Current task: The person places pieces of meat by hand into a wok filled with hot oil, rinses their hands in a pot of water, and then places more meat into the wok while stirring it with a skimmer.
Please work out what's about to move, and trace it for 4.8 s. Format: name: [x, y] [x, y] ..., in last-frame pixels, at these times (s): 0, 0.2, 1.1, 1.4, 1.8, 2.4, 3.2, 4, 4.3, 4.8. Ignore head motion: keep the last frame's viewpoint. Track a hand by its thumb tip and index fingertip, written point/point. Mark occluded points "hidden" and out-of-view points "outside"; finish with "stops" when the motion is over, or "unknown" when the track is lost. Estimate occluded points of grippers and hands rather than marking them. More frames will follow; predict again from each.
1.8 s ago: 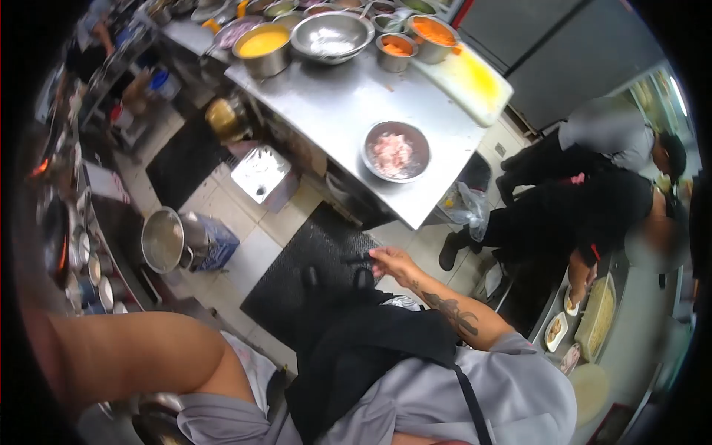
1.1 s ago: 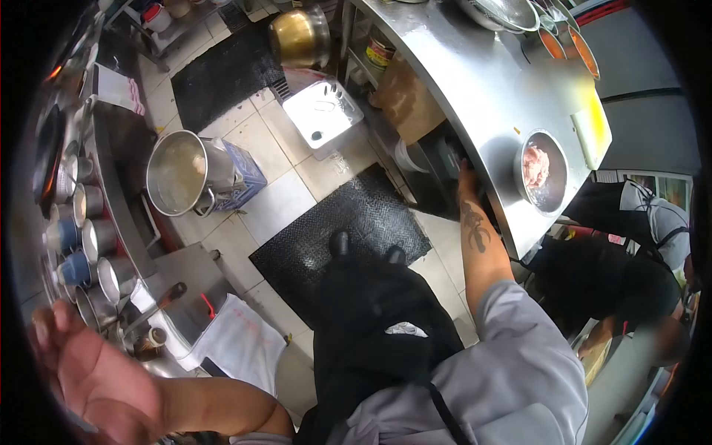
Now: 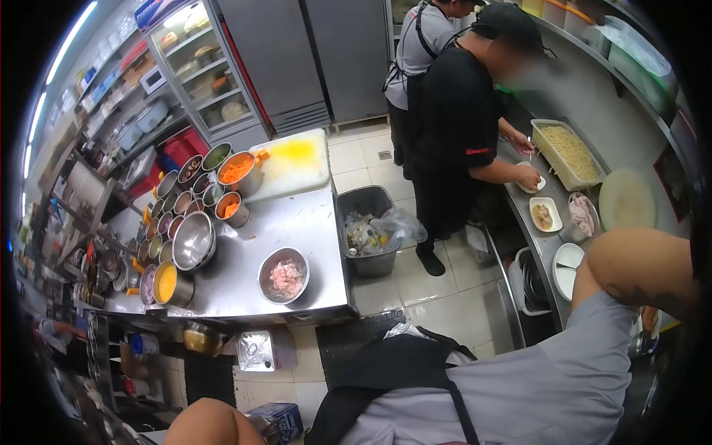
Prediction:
handful of raw meat pieces: [285, 278] [285, 278] [285, 278] [285, 278] [285, 278] [285, 278] [285, 278] [285, 278] [280, 283] [282, 259]
right hand: [669, 224]/[682, 179] [657, 219]/[664, 182] [682, 238]/[689, 201] [658, 232]/[662, 191] [626, 210]/[620, 166] [553, 230]/[522, 176] [440, 189]/[393, 156] [298, 276]/[276, 262] [282, 290]/[267, 276] [271, 254]/[272, 251]

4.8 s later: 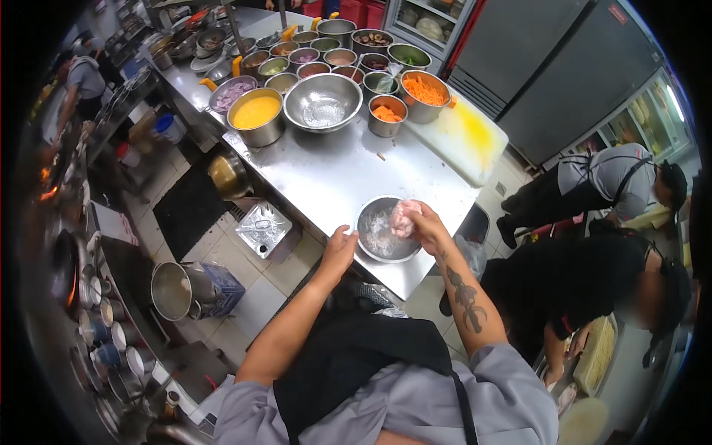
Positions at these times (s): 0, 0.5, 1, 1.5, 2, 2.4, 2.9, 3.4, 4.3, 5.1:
handful of raw meat pieces: [404, 218] [394, 225] [403, 225] [356, 248] [225, 386] [220, 444] [206, 419] outside outside outside
left hand: [358, 233]/[352, 229] [373, 207]/[389, 204] [394, 206]/[406, 205] [323, 234]/[352, 221] [199, 372]/[206, 363] [200, 435]/[200, 428] [193, 423]/[191, 410] outside outside outside
right hand: [406, 211]/[404, 204] [403, 205]/[386, 216] [408, 204]/[401, 200] [361, 240]/[351, 231] [221, 405]/[212, 405] outside [197, 426]/[193, 425] outside outside outside

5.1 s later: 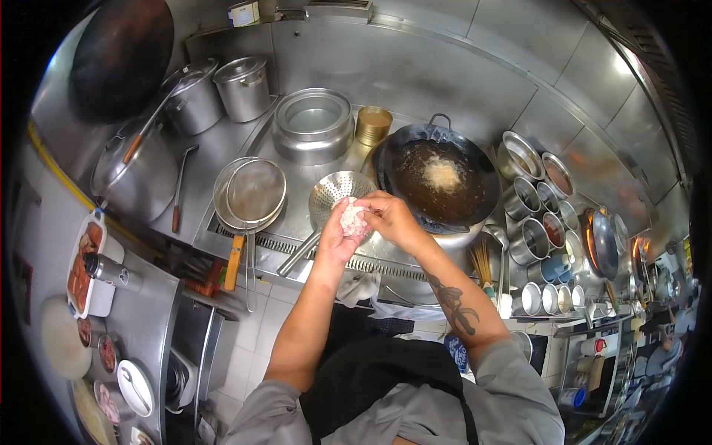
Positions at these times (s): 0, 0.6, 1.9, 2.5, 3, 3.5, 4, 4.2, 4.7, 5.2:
handful of raw meat pieces: [354, 218] [336, 209] [332, 211] [334, 209] [341, 215] [353, 214] stops
piece of meat: hidden hidden [371, 216] [412, 203] [451, 199] stops
left hand: [346, 200]/[353, 200] [324, 191]/[338, 192] [320, 192]/[333, 194] [322, 193]/[335, 193] [329, 199]/[340, 198] [343, 199]/[353, 194] [346, 202]/[350, 195] [346, 202]/[353, 195] stops
right hand: [363, 217]/[358, 206] [348, 200]/[347, 196] [374, 206]/[370, 203] [411, 207]/[412, 208] [492, 174]/[490, 160] [363, 209]/[360, 196] [362, 205]/[360, 199] [364, 195]/[360, 197] [366, 205]/[370, 212] [372, 206]/[371, 204]

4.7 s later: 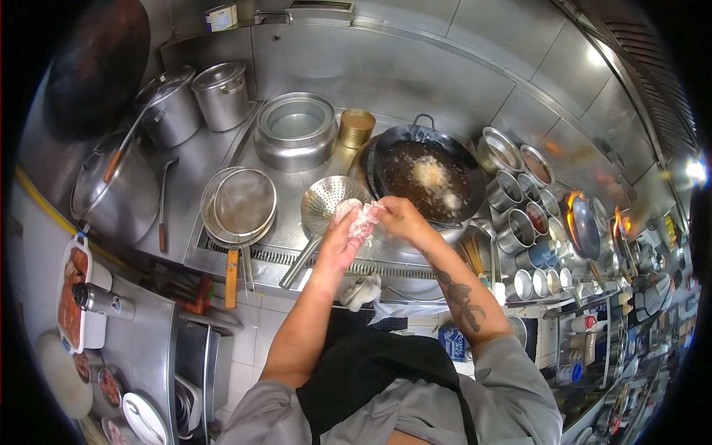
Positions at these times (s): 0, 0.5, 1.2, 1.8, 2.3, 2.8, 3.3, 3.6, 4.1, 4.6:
handful of raw meat pieces: [360, 221] [359, 223] [348, 227] [346, 226] [346, 227] [357, 222] [349, 226] stops
piece of meat: [374, 210] [380, 208] [394, 213] [466, 185] [444, 210] hidden hidden hidden hidden hidden
piece of meat: hidden hidden hidden hidden hidden hidden hidden [375, 206] [388, 201] [458, 214]
left hand: [355, 210]/[359, 204] [357, 210]/[358, 206] [345, 214]/[348, 211] [343, 214]/[346, 210] [340, 216]/[346, 210] [362, 216]/[362, 203] [352, 215]/[355, 205] [346, 212]/[353, 206] [342, 209]/[350, 204] [334, 215]/[347, 206]
right hand: [373, 212]/[376, 218] [380, 212]/[377, 210] [395, 201]/[391, 200] [469, 165]/[468, 187] [462, 186]/[464, 185] [368, 207]/[361, 194] [361, 203]/[357, 201] [371, 205]/[368, 202] [387, 201]/[381, 196] [464, 206]/[461, 196]

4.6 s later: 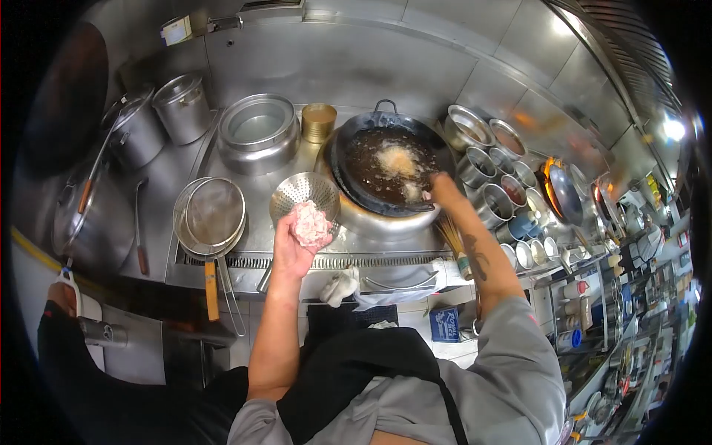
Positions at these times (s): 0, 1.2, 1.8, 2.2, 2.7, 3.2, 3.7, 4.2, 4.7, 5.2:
handful of raw meat pieces: [310, 225] [322, 220] [327, 222] [323, 221] [322, 223] [321, 234] [310, 226] [307, 225] [320, 216] [322, 211]
piece of meat: hidden hidden hidden hidden [332, 202] [329, 211] [364, 193] [423, 191] hidden hidden
left hand: [294, 214]/[307, 203] [318, 208]/[324, 201] [328, 211]/[329, 205] [331, 213]/[331, 204] [328, 216]/[329, 209] [323, 217]/[326, 213] [309, 208]/[312, 203] [311, 220]/[309, 204] [330, 210]/[321, 195] [333, 213]/[326, 195]
right hand: [433, 187]/[428, 178] [327, 209]/[319, 199] [333, 199]/[327, 195] [333, 200]/[330, 197] [331, 208]/[327, 203] [337, 211]/[329, 206] [365, 193]/[358, 191] [424, 186]/[423, 184] [366, 186]/[357, 167] [330, 192]/[325, 191]

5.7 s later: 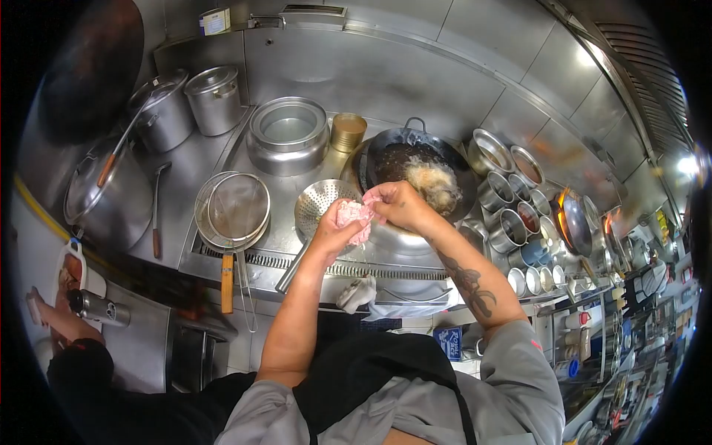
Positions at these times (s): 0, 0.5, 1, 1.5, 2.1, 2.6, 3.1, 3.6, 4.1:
handful of raw meat pieces: [355, 220] [350, 223] [349, 227] [350, 229] [328, 228] [326, 228] [330, 226] [340, 229] [348, 227]
piece of meat: hidden hidden [378, 196] [374, 193] [370, 191] [394, 185] [421, 190] hidden hidden
left hand: [363, 222]/[358, 205] [354, 227]/[352, 205] [352, 222]/[351, 203] [357, 216]/[359, 209] [329, 215]/[331, 210] [324, 211]/[326, 207] [318, 213]/[328, 207] [343, 229]/[343, 213] [350, 233]/[351, 208]
right hand: [372, 204]/[366, 201] [371, 216]/[369, 211] [386, 191]/[379, 195] [364, 221]/[366, 216] [372, 190]/[372, 203] [399, 171]/[393, 176] [423, 186]/[428, 195] [452, 175]/[447, 159] [349, 217]/[343, 207]

